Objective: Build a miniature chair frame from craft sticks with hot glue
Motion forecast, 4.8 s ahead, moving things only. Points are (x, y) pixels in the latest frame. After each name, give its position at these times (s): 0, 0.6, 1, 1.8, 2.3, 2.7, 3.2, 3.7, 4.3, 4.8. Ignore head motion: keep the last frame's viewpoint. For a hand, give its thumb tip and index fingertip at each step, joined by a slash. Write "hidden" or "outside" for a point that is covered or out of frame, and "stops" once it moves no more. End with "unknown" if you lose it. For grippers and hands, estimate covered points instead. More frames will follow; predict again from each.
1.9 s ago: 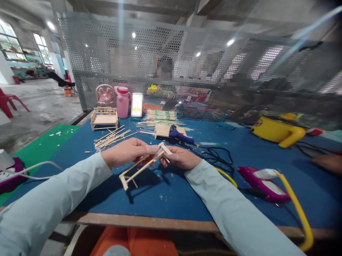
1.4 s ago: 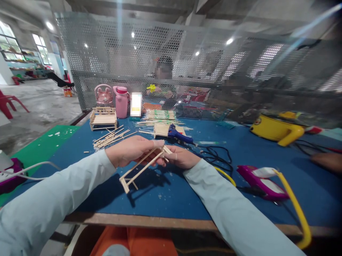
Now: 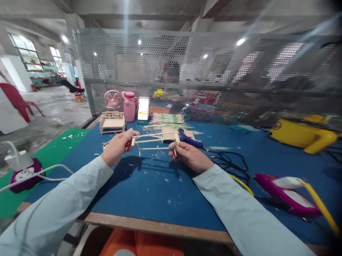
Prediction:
rectangular craft stick frame: (155, 142) (152, 150) (151, 154) (149, 154) (149, 154) (149, 154) (150, 152) (152, 157) (155, 154) (150, 150)
left hand: (135, 129)/(140, 136) (139, 151)/(136, 156) (139, 158)/(138, 152) (142, 157)/(138, 150) (141, 156)/(137, 150) (140, 156)/(138, 150) (135, 144)/(132, 146) (134, 147)/(132, 139) (132, 146)/(133, 144) (130, 144)/(131, 143)
right hand: (174, 146)/(170, 148) (168, 149)/(161, 146) (175, 161)/(167, 145) (163, 165)/(163, 165) (162, 166)/(160, 162) (161, 165)/(162, 167) (172, 164)/(163, 155) (160, 174)/(157, 167) (170, 162)/(169, 164) (160, 160)/(161, 163)

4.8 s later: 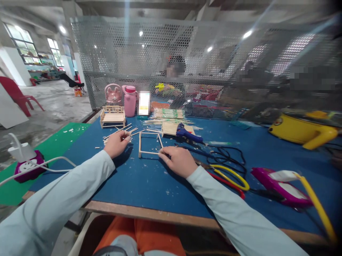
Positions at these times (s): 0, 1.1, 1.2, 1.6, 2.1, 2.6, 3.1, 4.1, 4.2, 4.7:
thin wooden stick: hidden hidden hidden hidden hidden hidden hidden (191, 133) (190, 133) (165, 133)
left hand: (130, 138)/(131, 137) (142, 139)/(145, 143) (144, 142)/(145, 145) (153, 160)/(152, 166) (119, 133)/(118, 136) (117, 139)/(117, 140) (113, 133)/(114, 137) (146, 151)/(149, 151) (146, 150)/(148, 151) (139, 143)/(145, 143)
right hand: (160, 153)/(161, 156) (168, 142)/(165, 143) (168, 141)/(165, 141) (170, 144)/(161, 139) (161, 155)/(160, 151) (161, 152)/(160, 151) (162, 152)/(160, 151) (189, 127)/(186, 132) (187, 129)/(183, 134) (170, 142)/(169, 141)

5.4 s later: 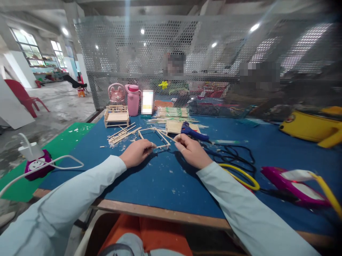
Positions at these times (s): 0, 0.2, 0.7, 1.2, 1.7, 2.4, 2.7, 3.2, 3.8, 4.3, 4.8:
thin wooden stick: (167, 136) (162, 141) (156, 151) (156, 149) (157, 149) (156, 151) (158, 153) (154, 148) stops
left hand: (152, 150)/(156, 150) (146, 146)/(150, 146) (139, 151)/(143, 141) (143, 151)/(146, 143) (143, 150)/(146, 145) (136, 150)/(143, 140) (135, 145)/(138, 138) (139, 149)/(140, 149) stops
right hand: (176, 143)/(176, 144) (174, 146)/(172, 147) (173, 154)/(173, 156) (172, 153)/(172, 155) (171, 152)/(171, 154) (171, 152)/(170, 154) (172, 154)/(172, 155) (168, 152)/(169, 154) (168, 152)/(169, 154) (168, 151)/(167, 153) (165, 151)/(165, 152)

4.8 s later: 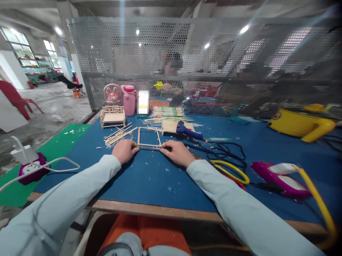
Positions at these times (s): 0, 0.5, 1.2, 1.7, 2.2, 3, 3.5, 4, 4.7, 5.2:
thin wooden stick: (150, 146) (154, 150) (166, 143) (164, 140) (177, 139) (163, 138) (169, 132) (168, 134) (168, 140) (156, 150)
blue-handled cutting pliers: hidden hidden hidden (185, 152) (196, 108) (191, 126) (170, 155) (169, 158) (167, 157) (185, 157)
left hand: (138, 148)/(137, 149) (135, 144)/(134, 140) (155, 148)/(152, 156) (155, 148)/(152, 157) (162, 149)/(165, 154) (162, 146)/(162, 152) (160, 145)/(159, 154) (159, 147)/(155, 159) (162, 149)/(160, 164) (159, 155)/(163, 152)
right hand: (161, 149)/(161, 151) (166, 150)/(167, 152) (178, 145)/(176, 134) (188, 161)/(193, 163) (212, 127)/(207, 137) (190, 164)/(178, 130) (192, 179)/(170, 151) (189, 179)/(168, 152) (188, 178)/(172, 153) (188, 167)/(193, 156)

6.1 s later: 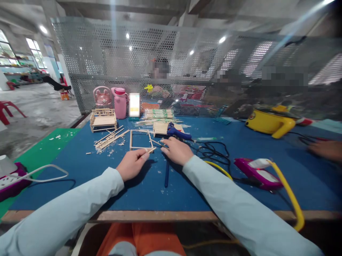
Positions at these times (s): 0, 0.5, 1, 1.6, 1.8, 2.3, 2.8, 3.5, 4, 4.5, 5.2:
thin wooden stick: (149, 151) (148, 152) (149, 155) (140, 151) (139, 150) (140, 149) (140, 148) (142, 147) (142, 147) (143, 150) (142, 152)
short wooden stick offcut: (157, 143) (181, 150) (181, 151) (180, 152) (180, 152) (180, 152) (180, 152) (180, 152) (180, 152) hidden hidden
left hand: (150, 154)/(152, 160) (146, 156)/(153, 152) (148, 157)/(151, 142) (122, 147)/(129, 139) (126, 152)/(133, 143) (132, 152)/(133, 151) (135, 150)/(132, 150) (135, 149)/(131, 151) (135, 150)/(131, 152) (136, 152)/(132, 153) (135, 151)/(134, 151)
right hand: (165, 147)/(163, 145) (171, 161)/(172, 158) (158, 156)/(157, 153) (147, 153)/(151, 157) (147, 152)/(150, 155) (148, 151)/(150, 154) (149, 151)/(149, 154) (153, 150)/(151, 143) (154, 151)/(147, 146) (149, 144)/(142, 146) (139, 157)/(141, 155)

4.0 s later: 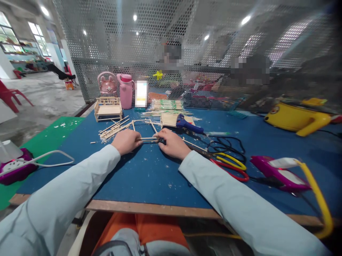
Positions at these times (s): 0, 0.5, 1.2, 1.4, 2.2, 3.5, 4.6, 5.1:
rectangular craft stick frame: (144, 132) (149, 134) (150, 136) (149, 137) (149, 136) (151, 138) (161, 127) (159, 125)
thin wooden stick: (148, 139) (149, 143) (149, 144) (147, 142) (148, 143) (150, 145) (160, 133) (158, 130)
left hand: (141, 142)/(137, 144) (142, 144)/(138, 145) (141, 143)/(140, 143) (138, 145)/(140, 132) (138, 143)/(141, 136) (142, 142)/(147, 133) (149, 134)/(153, 128) (150, 131)/(154, 125)
right hand: (161, 144)/(154, 139) (156, 137)/(149, 138) (145, 150)/(147, 148) (144, 148)/(148, 146) (146, 146)/(145, 146) (147, 148)/(147, 143) (168, 136)/(166, 134) (166, 130)/(170, 127)

